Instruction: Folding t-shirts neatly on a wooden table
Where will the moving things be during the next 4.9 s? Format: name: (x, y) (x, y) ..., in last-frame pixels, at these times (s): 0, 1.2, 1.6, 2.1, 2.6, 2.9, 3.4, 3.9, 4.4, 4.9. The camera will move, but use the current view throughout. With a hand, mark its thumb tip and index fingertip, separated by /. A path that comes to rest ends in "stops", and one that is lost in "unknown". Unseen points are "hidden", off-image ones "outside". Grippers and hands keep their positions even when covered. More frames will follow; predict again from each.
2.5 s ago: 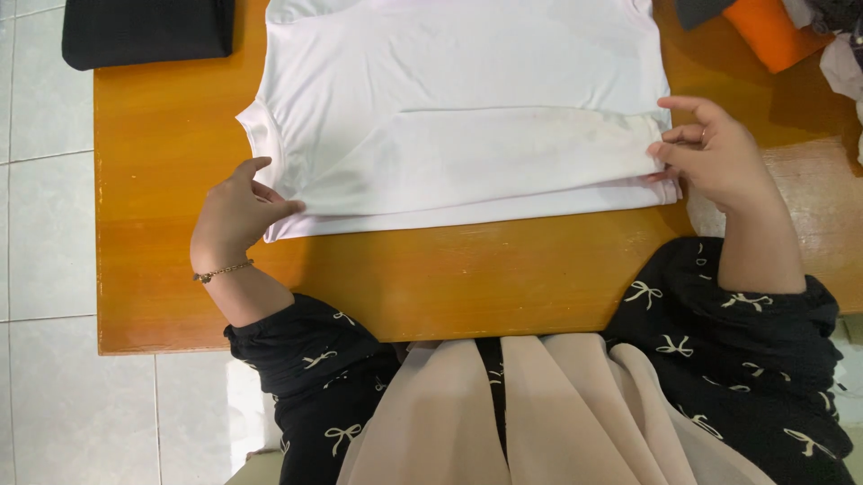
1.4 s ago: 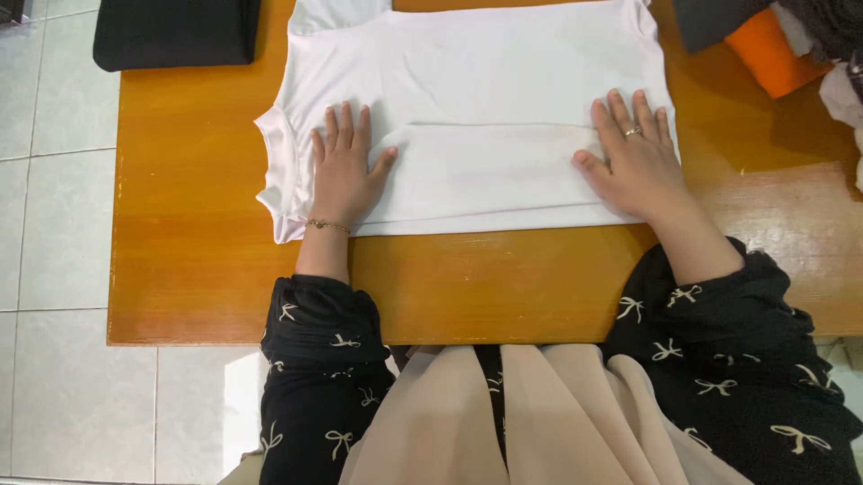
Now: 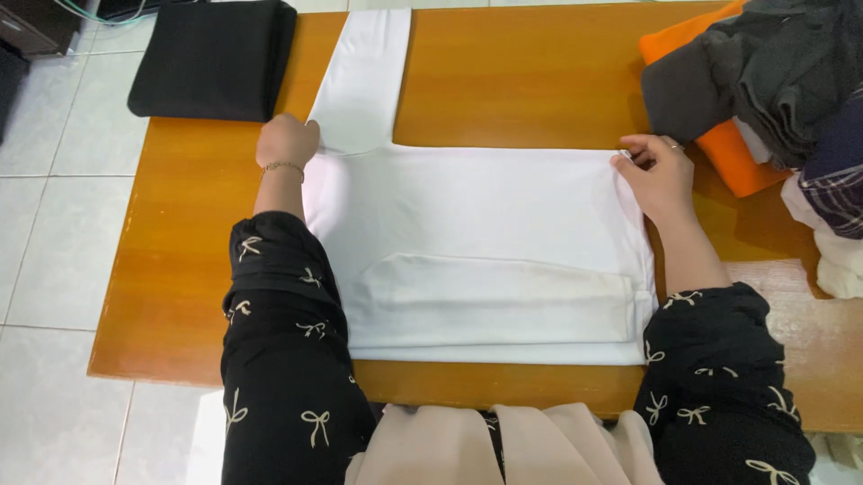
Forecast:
white long-sleeved shirt: (479, 253) (458, 275) (455, 287) (461, 293) (455, 300) (452, 298) (383, 318) (384, 337) (426, 293) (437, 281)
left hand: (313, 128)/(302, 130) (257, 218)/(256, 212) (242, 244)/(240, 228) (298, 97)/(293, 91) (296, 109)/(267, 94) (274, 104)/(274, 94) (65, 437)/(54, 437) (360, 409)/(378, 360) (392, 333)/(384, 297) (307, 199)/(286, 234)
right hand: (616, 160)/(622, 143) (651, 236)/(650, 224) (634, 268)/(622, 255) outside (579, 328)/(544, 323) (590, 291)/(573, 276) (626, 300)/(613, 290) (482, 416)/(462, 327) (523, 318)/(534, 295) (592, 238)/(619, 197)

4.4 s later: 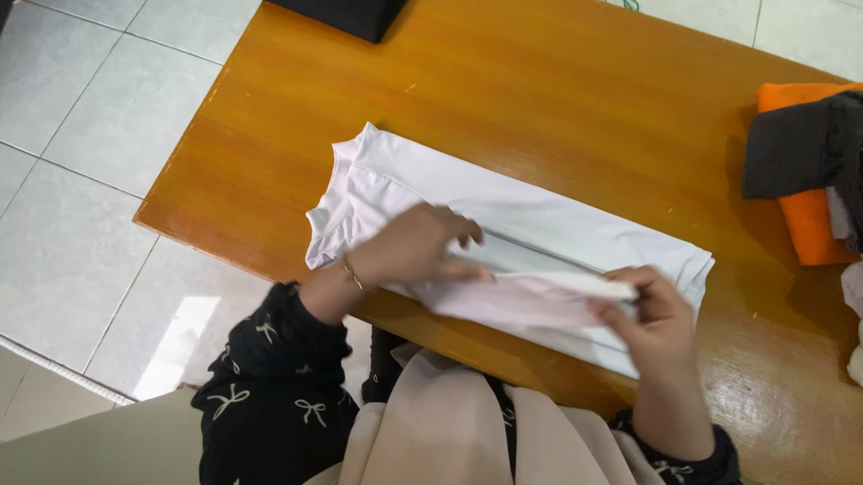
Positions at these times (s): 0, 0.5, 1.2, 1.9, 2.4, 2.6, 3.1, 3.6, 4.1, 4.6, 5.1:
white long-sleeved shirt: (512, 251) (510, 249) (520, 250) (540, 237) (571, 183) (565, 170) (562, 182) (563, 189) (554, 171) (562, 170) (599, 169)
left hand: (484, 271)/(478, 239) (425, 130)/(387, 157) (414, 142)/(404, 115) (456, 241)/(452, 189) (503, 142)/(520, 86) (522, 268)/(529, 251) (529, 341)/(517, 334) (497, 256)/(495, 250) (532, 273)/(542, 232) (543, 299)/(548, 236) (525, 272)/(527, 252)
right hand: (594, 304)/(613, 286) (672, 258)/(713, 228) (684, 274)/(727, 247) (631, 322)/(649, 275) (651, 360)/(658, 314) (703, 341)/(693, 309) (652, 331)/(650, 320) (637, 261)/(637, 253) (571, 250)/(577, 208) (540, 267)/(551, 219) (568, 250)/(587, 209)

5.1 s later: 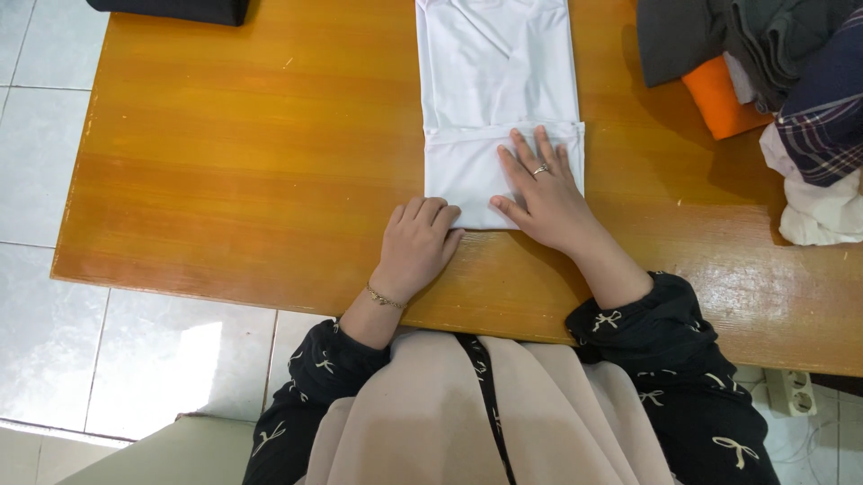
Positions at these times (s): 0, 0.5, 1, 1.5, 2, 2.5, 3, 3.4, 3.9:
white long-sleeved shirt: (499, 108) (500, 107) (501, 107) (494, 119) (492, 235) (490, 222) (463, 209) (256, 168) (189, 140)
left hand: (461, 234)/(456, 214) (457, 225)/(450, 215) (432, 211)/(437, 200) (425, 239)/(425, 235) (406, 216)/(411, 218) (423, 202)/(394, 151) (493, 282)/(493, 223) (278, 205)/(276, 185) (252, 158)/(222, 127)
right hand: (491, 200)/(500, 153) (497, 217)/(501, 198) (529, 226)/(527, 189) (585, 215)/(576, 198) (573, 190)/(559, 153) (570, 169)/(585, 125) (582, 159)/(589, 126) (575, 165)/(579, 137) (581, 158)/(582, 138)

